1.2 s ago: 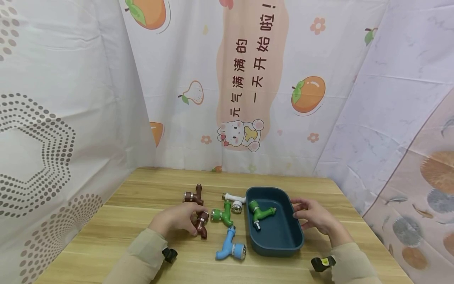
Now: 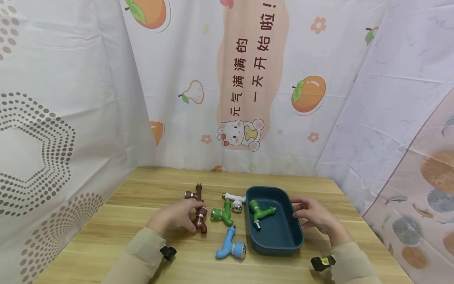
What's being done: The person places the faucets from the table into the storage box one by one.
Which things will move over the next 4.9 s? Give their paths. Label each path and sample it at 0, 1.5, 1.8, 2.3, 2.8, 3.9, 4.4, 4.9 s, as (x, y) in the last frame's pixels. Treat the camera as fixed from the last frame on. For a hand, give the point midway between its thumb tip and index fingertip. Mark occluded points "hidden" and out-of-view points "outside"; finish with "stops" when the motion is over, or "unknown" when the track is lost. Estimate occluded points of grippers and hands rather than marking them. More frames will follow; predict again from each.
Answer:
brown faucet: (200, 222) (198, 213) (200, 210) (205, 208) (211, 205) (223, 199) (228, 198) (233, 196)
left hand: (198, 220) (196, 210) (199, 209) (205, 208) (211, 203) (224, 198) (228, 195) (234, 193)

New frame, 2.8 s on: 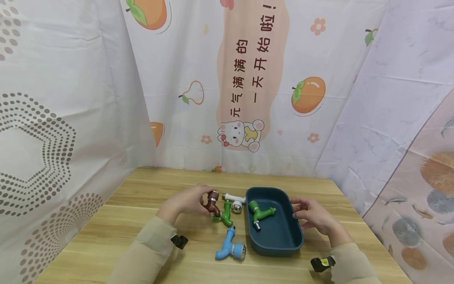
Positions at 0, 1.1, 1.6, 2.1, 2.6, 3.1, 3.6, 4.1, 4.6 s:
brown faucet: (211, 205) (223, 200) (228, 198) (233, 196) (240, 196) (248, 199) (256, 201) (266, 205) (272, 210)
left hand: (211, 204) (224, 199) (228, 196) (233, 194) (241, 194) (249, 196) (258, 200) (269, 203) (275, 209)

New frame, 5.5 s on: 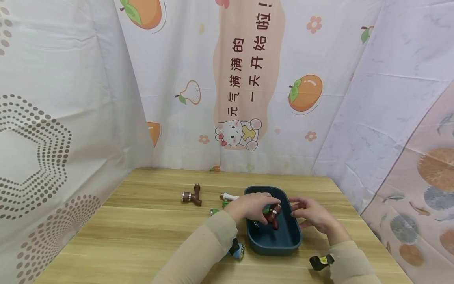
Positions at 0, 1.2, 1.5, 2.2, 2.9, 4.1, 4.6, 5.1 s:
brown faucet: (272, 216) (275, 226) stops
left hand: (275, 215) (271, 203) (267, 197) (253, 183) (234, 178) (210, 177) (200, 177) (193, 181)

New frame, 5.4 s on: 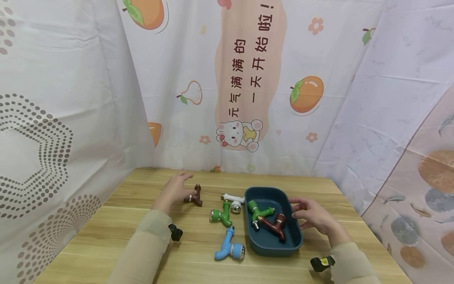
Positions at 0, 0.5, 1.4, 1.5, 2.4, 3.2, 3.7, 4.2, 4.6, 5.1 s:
left hand: (192, 184) (190, 189) (189, 197) (189, 197) (189, 200) (189, 202) (188, 202) (189, 199) (191, 196) (192, 196)

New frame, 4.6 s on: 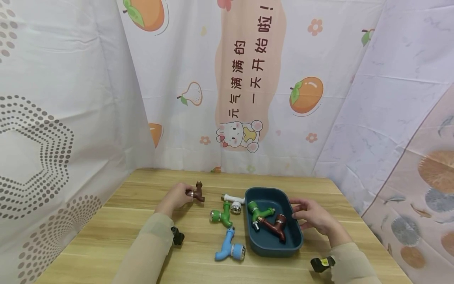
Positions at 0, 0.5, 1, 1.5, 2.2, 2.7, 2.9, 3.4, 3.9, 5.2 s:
brown faucet: (197, 193) (198, 191) (199, 190) (202, 188) (207, 186) (211, 186) (213, 186) (218, 185) (222, 186) (236, 187)
left hand: (191, 197) (192, 196) (193, 194) (196, 194) (202, 190) (206, 189) (208, 189) (212, 189) (217, 189) (231, 190)

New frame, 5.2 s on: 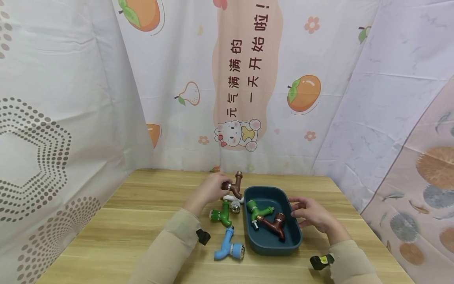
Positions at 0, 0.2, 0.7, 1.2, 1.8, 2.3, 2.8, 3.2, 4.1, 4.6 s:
brown faucet: (235, 186) (238, 187) (244, 189) (250, 191) (257, 193) (261, 196) (264, 198) (266, 200) (267, 205) (267, 205)
left hand: (229, 189) (232, 189) (239, 192) (246, 194) (251, 196) (256, 198) (260, 200) (262, 201) (264, 204) (265, 203)

